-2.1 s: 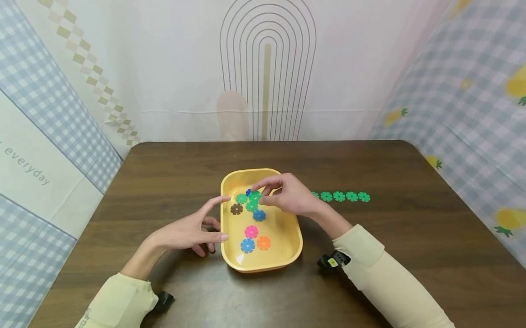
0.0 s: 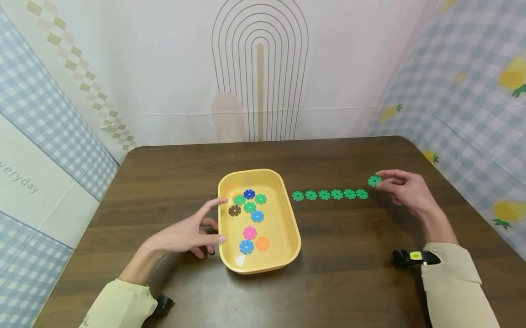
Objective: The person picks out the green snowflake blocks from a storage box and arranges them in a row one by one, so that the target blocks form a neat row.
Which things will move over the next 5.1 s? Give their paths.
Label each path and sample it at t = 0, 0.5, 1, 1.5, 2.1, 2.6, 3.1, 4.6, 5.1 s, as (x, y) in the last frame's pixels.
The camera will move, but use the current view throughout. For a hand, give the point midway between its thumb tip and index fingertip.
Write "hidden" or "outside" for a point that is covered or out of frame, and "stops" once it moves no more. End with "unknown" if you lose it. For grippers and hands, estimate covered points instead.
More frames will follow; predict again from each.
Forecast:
green snowflake block: (375, 181) (375, 189) (375, 191) stops
right hand: (377, 181) (377, 187) (377, 189) (378, 190) (376, 180) (327, 166) (285, 175) (245, 198) (243, 200)

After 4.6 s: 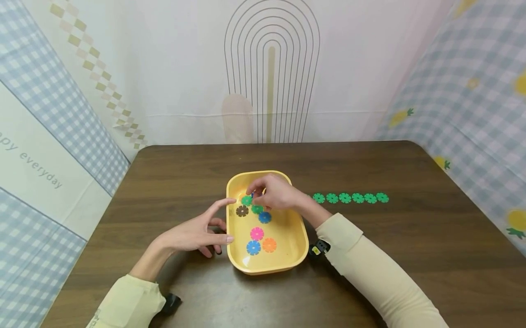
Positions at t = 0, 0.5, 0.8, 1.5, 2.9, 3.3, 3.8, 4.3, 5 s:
green snowflake block: (247, 200) (246, 201) (246, 201) (246, 200) (244, 197) (244, 195) (248, 192) (260, 191) (286, 189)
right hand: (253, 199) (251, 200) (250, 199) (248, 199) (245, 197) (245, 194) (250, 192) (261, 191) (287, 188)

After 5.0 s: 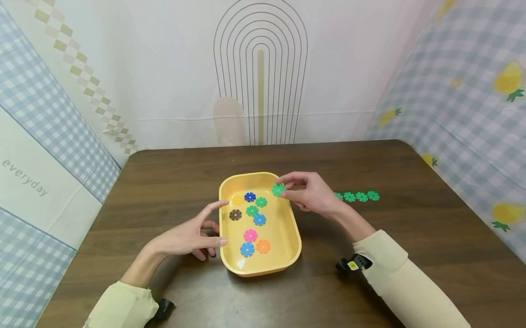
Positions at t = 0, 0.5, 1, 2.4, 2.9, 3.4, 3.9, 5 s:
green snowflake block: (279, 190) (296, 191) (312, 185) (362, 173) (378, 175) (386, 183) (388, 190) (388, 193)
right hand: (280, 189) (297, 190) (314, 186) (364, 174) (379, 176) (387, 181) (389, 189) (389, 193)

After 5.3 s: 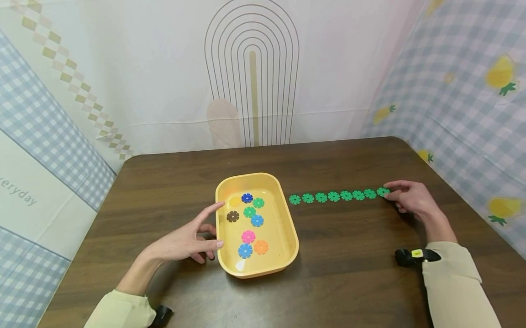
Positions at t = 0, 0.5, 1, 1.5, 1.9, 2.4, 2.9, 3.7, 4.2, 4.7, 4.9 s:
right hand: (385, 191) (386, 184) (352, 166) (303, 170) (267, 189) (254, 195) (245, 201) (248, 210) stops

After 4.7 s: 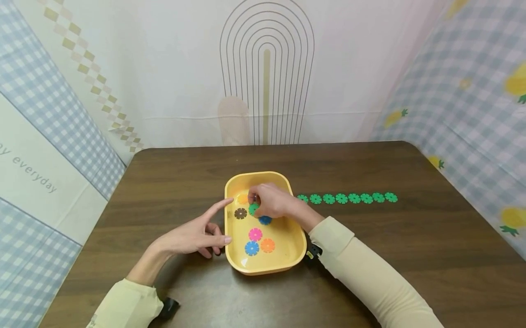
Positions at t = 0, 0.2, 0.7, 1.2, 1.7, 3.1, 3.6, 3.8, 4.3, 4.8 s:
green snowflake block: (254, 209) (253, 209) (250, 209) (248, 201) (255, 194) (353, 186) (383, 187) (392, 187) (405, 193) (403, 195)
right hand: (255, 210) (254, 210) (250, 211) (249, 201) (255, 194) (356, 185) (384, 186) (393, 186) (405, 192) (407, 195)

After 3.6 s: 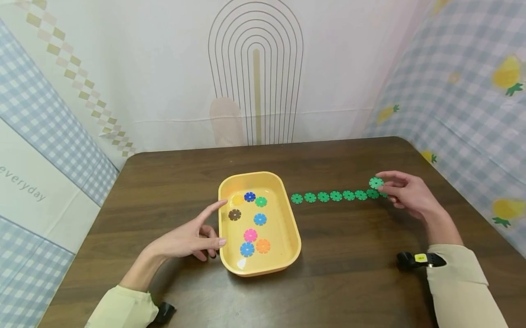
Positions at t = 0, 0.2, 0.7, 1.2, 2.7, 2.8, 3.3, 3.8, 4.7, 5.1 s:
green snowflake block: (376, 183) (385, 183) (398, 189) stops
green snowflake block: (261, 201) (261, 201) (261, 201) (261, 201) (261, 201) (261, 201) (261, 201) (259, 201) (265, 197) (268, 189)
right hand: (378, 182) (386, 182) (398, 188) (400, 191) (269, 187) (268, 188) (264, 198) (261, 200) (267, 196) (268, 187)

